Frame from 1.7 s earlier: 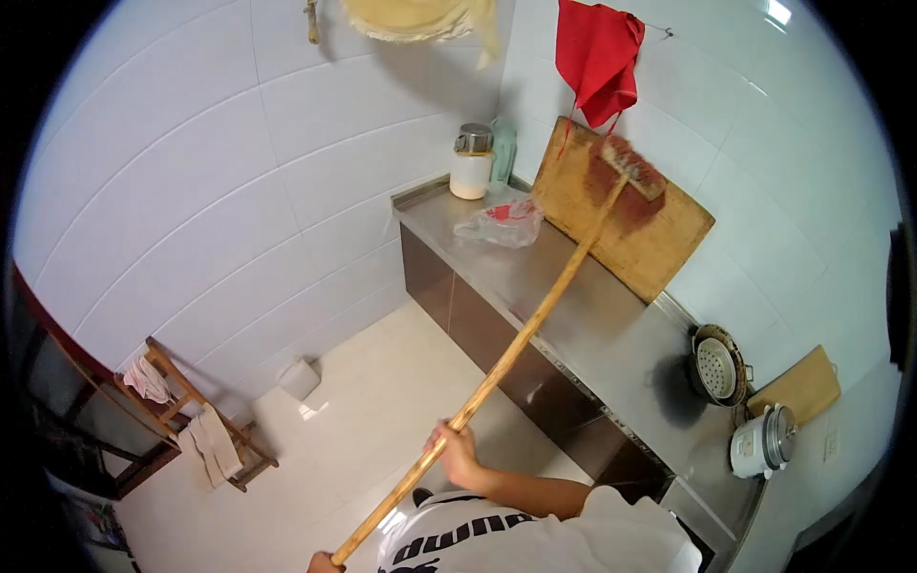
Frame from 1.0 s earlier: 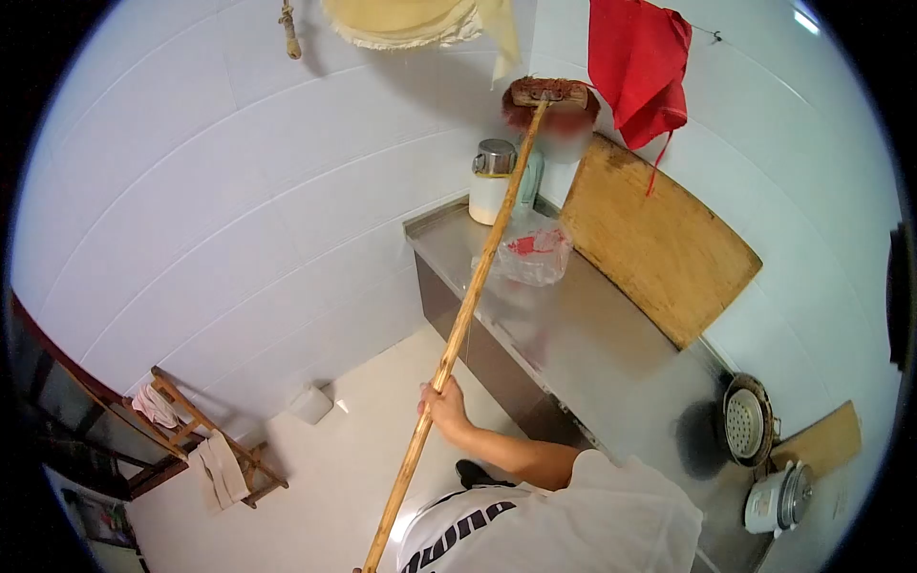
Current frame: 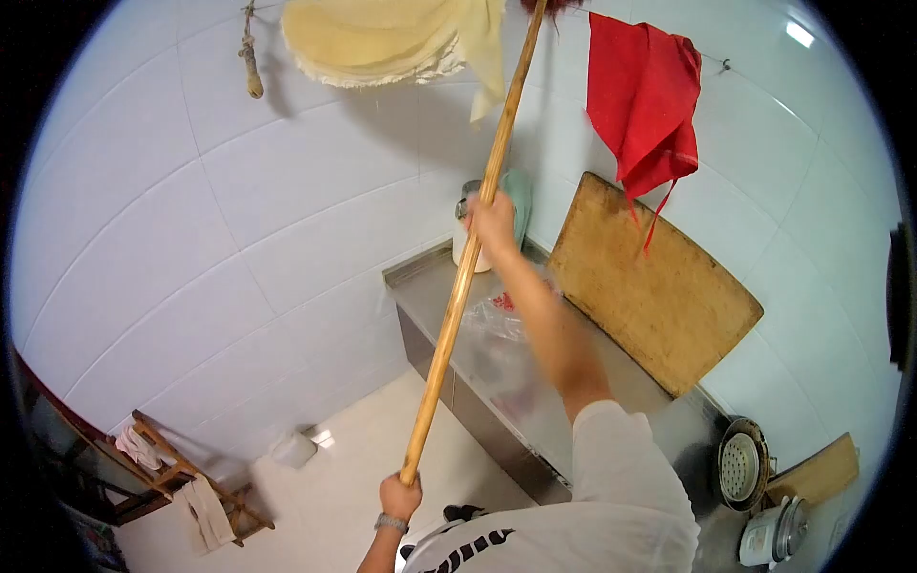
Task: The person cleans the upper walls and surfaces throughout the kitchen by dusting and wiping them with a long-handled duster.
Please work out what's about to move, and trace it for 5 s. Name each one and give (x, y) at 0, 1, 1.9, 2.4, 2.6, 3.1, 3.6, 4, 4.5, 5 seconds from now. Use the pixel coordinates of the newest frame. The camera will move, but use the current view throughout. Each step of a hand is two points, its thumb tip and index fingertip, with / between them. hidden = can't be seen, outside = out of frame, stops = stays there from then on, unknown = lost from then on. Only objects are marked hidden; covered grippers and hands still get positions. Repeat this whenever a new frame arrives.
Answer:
long wooden-handled duster with red mop head: (476, 236) (472, 366) (472, 417) (470, 418) (467, 412) (464, 433) (452, 438) (437, 453) (444, 459) (385, 475)
clear plastic bag with red print: (497, 314) (497, 314) (497, 314) (497, 314) (497, 314) (497, 314) (513, 313) (496, 327) (487, 346) (476, 362)
left hand: (418, 473)/(410, 483) outside outside outside outside outside outside outside outside outside
right hand: (471, 200)/(475, 203) (448, 401)/(455, 398) (447, 451)/(454, 448) (444, 448)/(449, 449) (443, 440)/(447, 441) (435, 466)/(441, 467) (415, 491)/(421, 489) (396, 512)/(400, 511) (398, 506)/(403, 507) (337, 552)/(341, 556)

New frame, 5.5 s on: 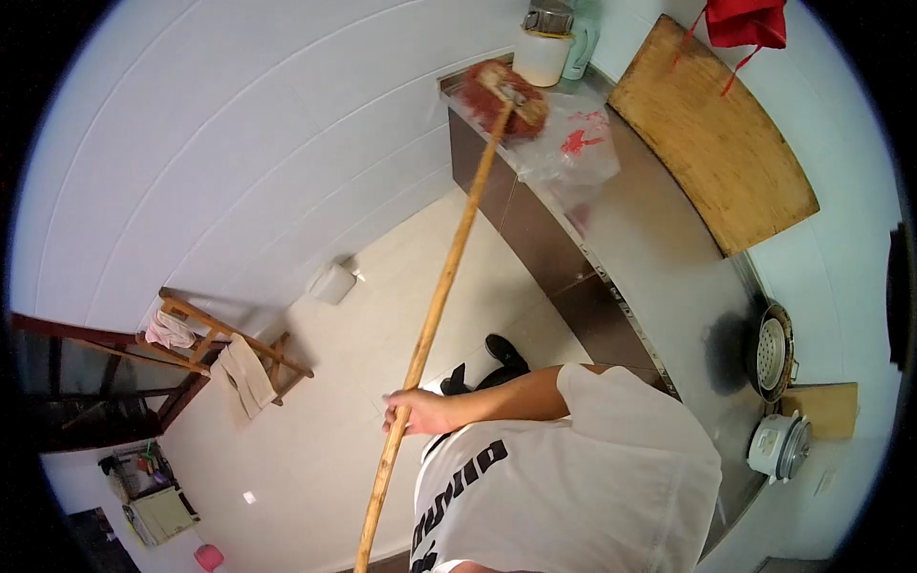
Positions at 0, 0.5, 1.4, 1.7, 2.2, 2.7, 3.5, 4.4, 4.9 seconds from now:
long wooden-handled duster with red mop head: (436, 308) (455, 301) (459, 250) (477, 236) (510, 292) (479, 330) (476, 347) (464, 214) (452, 109)
clear plastic bag with red print: (572, 145) (639, 168) stops
left hand: (364, 557)/(358, 561) (373, 551)/(366, 555) (433, 535)/(424, 541) (463, 531)/(454, 538) (450, 556)/(441, 559) outside outside unknown
right hand: (385, 399)/(393, 408) (411, 365)/(428, 378) (442, 256)/(448, 266) (467, 232)/(472, 240) (497, 285)/(504, 292) (463, 324)/(470, 329) (455, 371)/(461, 377) unknown

